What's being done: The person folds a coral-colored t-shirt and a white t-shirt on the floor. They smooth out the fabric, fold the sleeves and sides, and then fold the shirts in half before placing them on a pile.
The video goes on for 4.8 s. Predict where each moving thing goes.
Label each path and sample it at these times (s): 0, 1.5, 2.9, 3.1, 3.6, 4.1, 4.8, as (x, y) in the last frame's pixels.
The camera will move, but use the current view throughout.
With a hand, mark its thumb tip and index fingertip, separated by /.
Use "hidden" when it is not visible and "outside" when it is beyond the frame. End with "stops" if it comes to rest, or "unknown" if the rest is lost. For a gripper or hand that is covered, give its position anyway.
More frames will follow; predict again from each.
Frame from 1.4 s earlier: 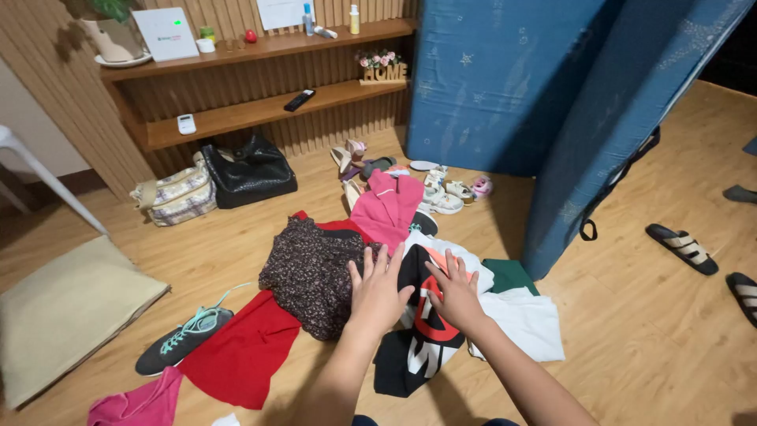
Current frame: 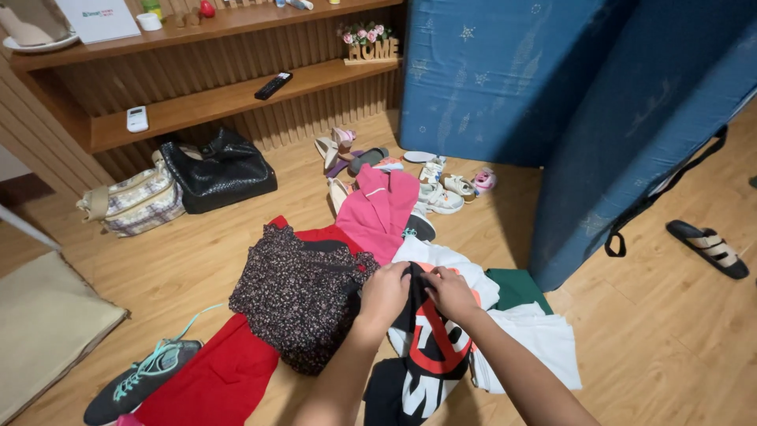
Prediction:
coral t-shirt: (464, 290) (435, 289) (432, 351) (446, 351) (450, 356) (445, 346) (459, 357)
black t-shirt with red and white print: (428, 341) (402, 359) stops
left hand: (408, 277)/(410, 266) (402, 264)/(401, 244) (409, 247)/(403, 233) (429, 286)/(422, 260) (425, 269)/(426, 259) (428, 265)/(430, 264) (417, 267)/(401, 239)
right hand: (427, 290)/(423, 276) (412, 246)/(408, 237) (420, 253)/(421, 256) (428, 239)/(424, 243) (437, 261)/(433, 229) (437, 246)/(439, 242) (481, 219)/(472, 233)

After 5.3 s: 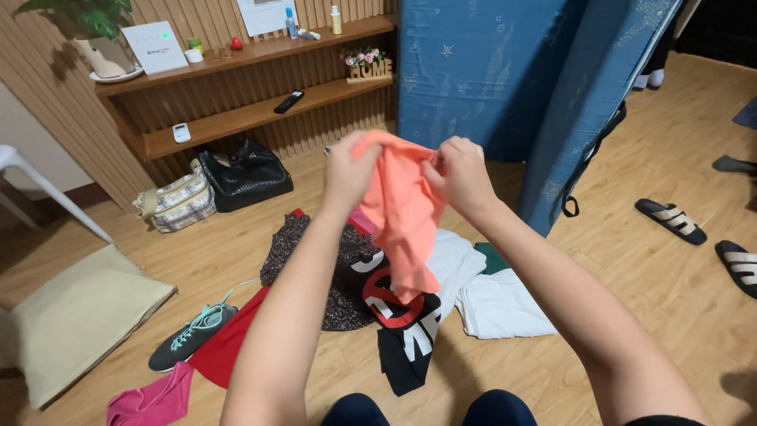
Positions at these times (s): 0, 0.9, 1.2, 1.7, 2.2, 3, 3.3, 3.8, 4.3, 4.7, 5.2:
coral t-shirt: (402, 211) (389, 222) (397, 221) (417, 253) (399, 239) (414, 234) (409, 237) (410, 264) (402, 251) (399, 258) (398, 263)
left hand: (380, 149)/(387, 140) (357, 133)/(356, 136) (352, 145)/(350, 153) (393, 176)/(402, 167) (382, 183)/(387, 173) (400, 201)/(399, 190) (386, 201)/(372, 176) (408, 211)/(410, 198) (391, 212)/(388, 210) (366, 195)/(370, 198) (374, 221)/(367, 222)
right hand: (429, 166)/(441, 169) (431, 196)/(433, 173) (440, 171)/(431, 161) (413, 181)/(408, 169) (449, 205)/(447, 200) (444, 165)/(423, 151) (429, 184)/(414, 155) (408, 211)/(407, 196) (415, 183)/(408, 173) (434, 216)/(430, 208) (454, 195)/(460, 187)

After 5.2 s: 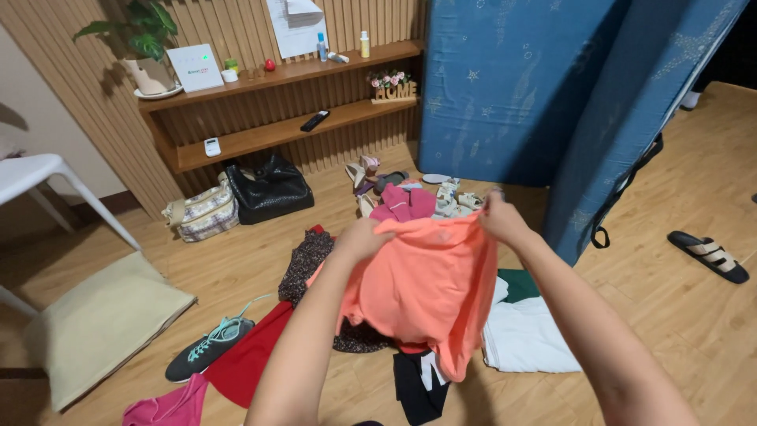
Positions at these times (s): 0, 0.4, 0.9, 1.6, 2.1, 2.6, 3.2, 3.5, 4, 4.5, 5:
coral t-shirt: (419, 282) (422, 279) (424, 271) (429, 269) (429, 268) (408, 288) (425, 298) (439, 287) (441, 270) (415, 278) (399, 214)
left hand: (397, 238)/(389, 239) (423, 234)/(426, 218) (395, 228)/(398, 218) (405, 231)/(410, 226) (407, 251)/(409, 237) (399, 235)/(401, 231) (408, 222)/(410, 224) (416, 282)/(418, 277) (394, 281)/(389, 272) (360, 241)/(357, 236) (332, 183)/(330, 177)
right hand: (478, 216)/(484, 208) (422, 232)/(409, 197) (445, 219)/(443, 204) (438, 201)/(439, 187) (438, 164)/(444, 174) (436, 234)/(433, 223) (425, 240)/(432, 230) (454, 218)/(452, 213) (498, 194)/(487, 188) (486, 206)/(483, 201) (478, 168)/(477, 156)

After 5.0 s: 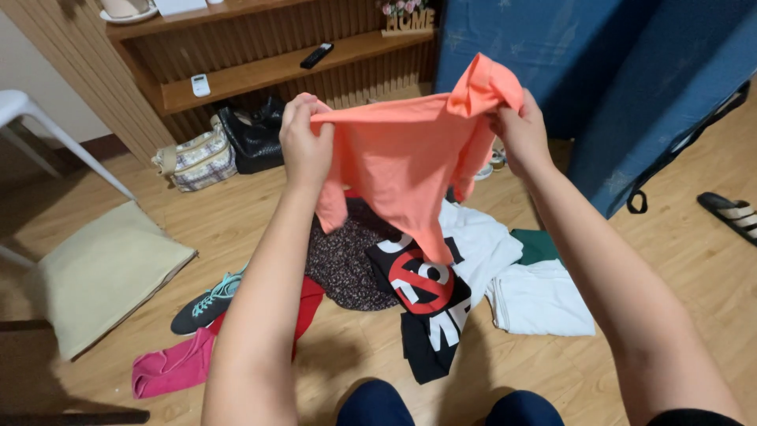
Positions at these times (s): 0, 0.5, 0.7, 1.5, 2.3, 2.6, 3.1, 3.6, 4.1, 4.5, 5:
coral t-shirt: (405, 160) (385, 242) (378, 250) (378, 253) (383, 245) (390, 238) (420, 205) (434, 215) (421, 252) (423, 248) (419, 258)
left hand: (328, 122)/(325, 115) (345, 260)/(349, 258) (356, 283)/(357, 281) (350, 264)/(346, 267) (342, 248)/(341, 249) (338, 238)/(341, 237) (319, 177)/(323, 174) (343, 154)/(348, 153) (363, 213)/(357, 203) (362, 200)/(356, 196) (369, 212)/(360, 197)
right hand: (498, 107)/(498, 92) (462, 250)/(464, 248) (450, 276)/(462, 271) (432, 260)/(438, 260) (459, 239)/(459, 234) (477, 218)/(475, 213) (503, 168)/(501, 155) (494, 139)/(486, 119) (503, 179)/(497, 174) (505, 168)/(507, 155) (482, 200)/(467, 190)

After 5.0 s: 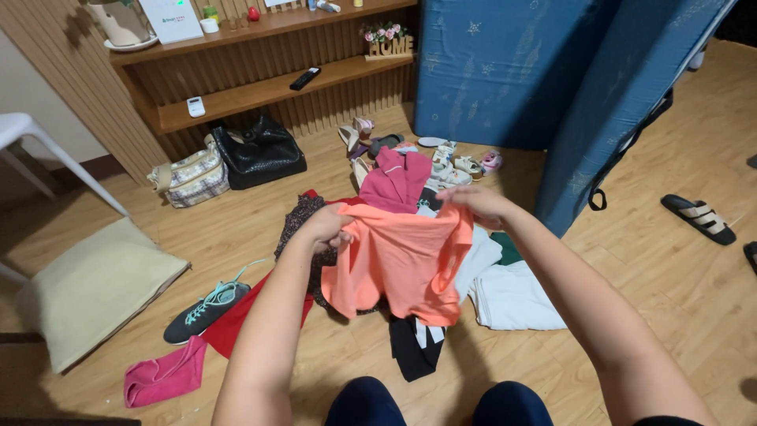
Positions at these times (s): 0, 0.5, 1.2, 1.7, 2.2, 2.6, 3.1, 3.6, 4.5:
coral t-shirt: (399, 258) (408, 259) (404, 254) (407, 249) (391, 241) (393, 235) (379, 214) (375, 202) (373, 174)
left hand: (351, 217)/(343, 205) (366, 214)/(363, 202) (348, 225)/(348, 209) (360, 237)/(359, 223) (336, 242)/(339, 244) (307, 287)/(307, 285) (268, 228)/(269, 220) (231, 176)/(240, 171) (248, 158)/(242, 160)
right hand: (453, 201)/(439, 193) (455, 236)/(456, 225) (475, 181)/(465, 176) (461, 188)/(460, 179) (467, 159)/(467, 151) (478, 137)/(481, 137) (486, 128)/(486, 126) (499, 150)/(503, 145) (487, 138)/(485, 136)

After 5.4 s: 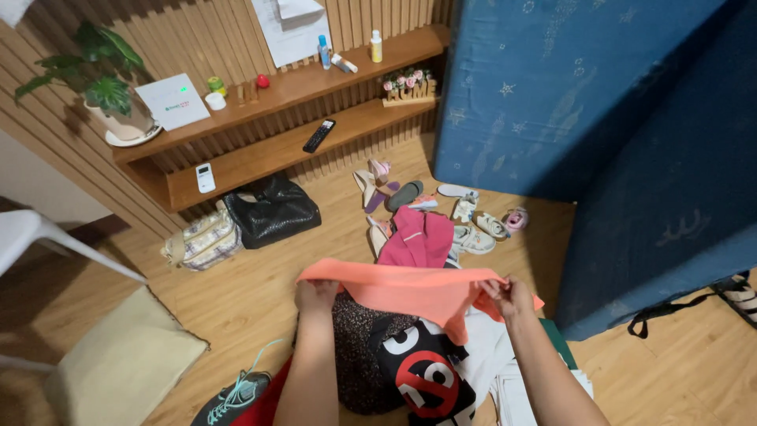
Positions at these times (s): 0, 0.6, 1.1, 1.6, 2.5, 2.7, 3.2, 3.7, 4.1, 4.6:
coral t-shirt: (416, 290) (406, 304) (395, 339) (399, 347) (397, 349) (398, 351) (405, 351) (405, 351) (400, 345) (393, 349)
left hand: (303, 274)/(309, 266) (294, 301)/(305, 302) (297, 341)/(300, 331) (309, 355)/(309, 357) (444, 353)/(444, 350) (452, 346)/(446, 340) (453, 345)/(452, 347) (451, 347)/(445, 341) (430, 347)/(442, 351) (437, 365)/(436, 355)
right hand: (505, 279)/(511, 283) (495, 322)/(499, 330) (476, 387)/(490, 377) (476, 407)/(480, 401) (485, 359)/(483, 356) (485, 350)/(484, 347) (486, 342)/(482, 351) (497, 341)/(499, 340) (516, 362)/(510, 375) (488, 395)/(487, 375)

